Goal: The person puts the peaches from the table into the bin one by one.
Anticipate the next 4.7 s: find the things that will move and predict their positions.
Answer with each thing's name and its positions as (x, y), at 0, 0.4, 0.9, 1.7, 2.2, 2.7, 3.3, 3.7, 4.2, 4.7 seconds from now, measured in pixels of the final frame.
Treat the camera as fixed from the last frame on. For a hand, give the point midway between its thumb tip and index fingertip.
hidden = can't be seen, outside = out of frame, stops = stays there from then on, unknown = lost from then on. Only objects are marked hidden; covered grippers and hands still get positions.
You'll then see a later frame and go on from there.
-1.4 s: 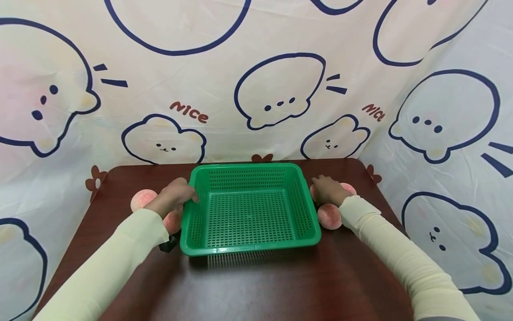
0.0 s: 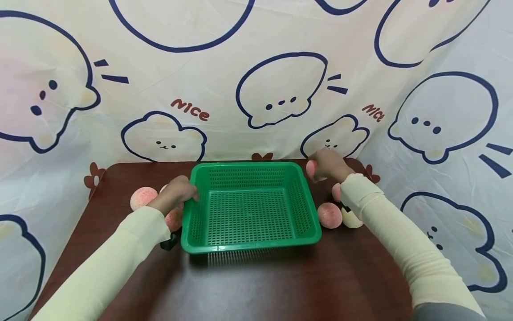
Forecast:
pink peach: (313, 169) (304, 156) (287, 150) (261, 152) (243, 160) (223, 171) (213, 184) (210, 191) stops
right hand: (309, 174) (297, 159) (281, 153) (255, 157) (238, 164) (219, 173) (209, 190) (207, 192) stops

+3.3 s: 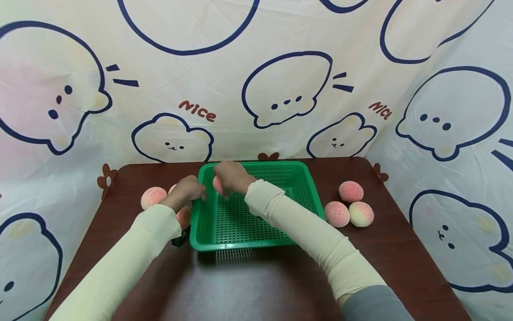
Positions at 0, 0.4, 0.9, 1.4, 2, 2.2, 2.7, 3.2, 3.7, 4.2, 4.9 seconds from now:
pink peach: (220, 184) (217, 190) (217, 193) (217, 193) (217, 194) (217, 194) (224, 192) stops
right hand: (217, 189) (214, 191) (214, 194) (213, 194) (214, 196) (214, 195) (220, 170) (299, 147) (337, 177) (339, 192) (343, 197)

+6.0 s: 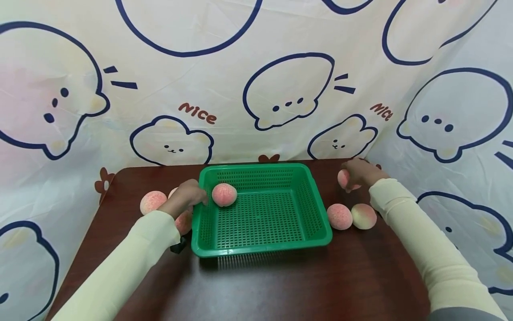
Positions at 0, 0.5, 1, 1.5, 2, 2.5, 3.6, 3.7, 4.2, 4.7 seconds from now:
pink peach: (345, 179) (337, 167) (322, 160) (305, 156) (284, 159) (268, 164) (246, 186) (246, 187) (246, 191) (244, 193)
right hand: (338, 182) (329, 169) (313, 163) (296, 160) (277, 162) (262, 167) (241, 189) (241, 190) (240, 191) (238, 194)

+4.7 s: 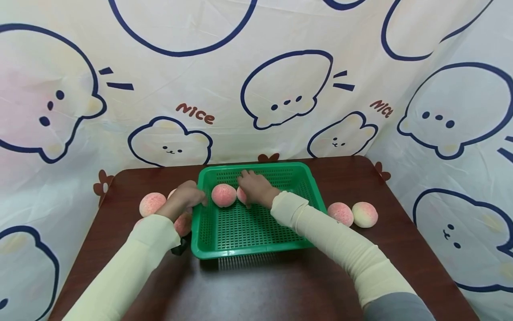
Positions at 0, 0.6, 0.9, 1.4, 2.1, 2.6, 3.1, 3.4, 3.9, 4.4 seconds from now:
pink peach: (341, 214) (341, 214) (341, 214) (341, 214) (341, 214) (335, 214) (333, 214) (332, 207) (333, 186) (324, 167)
right hand: (238, 195) (238, 196) (239, 192) (278, 167) (325, 199) (326, 211) (324, 213) (324, 203) (326, 184) (315, 169)

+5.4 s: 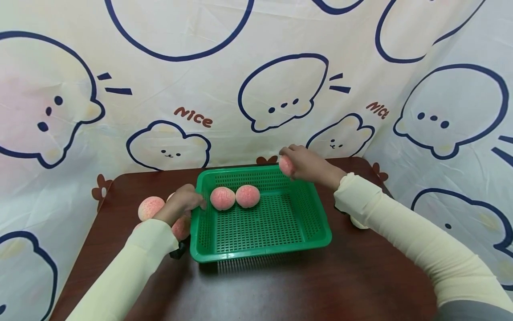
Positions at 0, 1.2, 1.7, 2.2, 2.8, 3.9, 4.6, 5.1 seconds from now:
pink peach: (287, 165) (272, 183) (271, 187) (267, 191) (268, 194) (268, 194) stops
right hand: (280, 166) (266, 186) (265, 191) (262, 192) (262, 195) (262, 192) (314, 170) (351, 209)

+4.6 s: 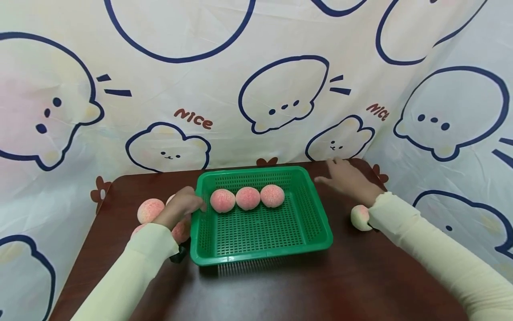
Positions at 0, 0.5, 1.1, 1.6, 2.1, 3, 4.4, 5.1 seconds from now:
pale yellow and pink peach: (362, 218) (362, 218) (360, 217) (361, 214) (361, 195) (351, 174) (325, 165) (309, 164)
right hand: (315, 172) (351, 211) (351, 216) (354, 214) (353, 195) (340, 175) (314, 166) (299, 167)

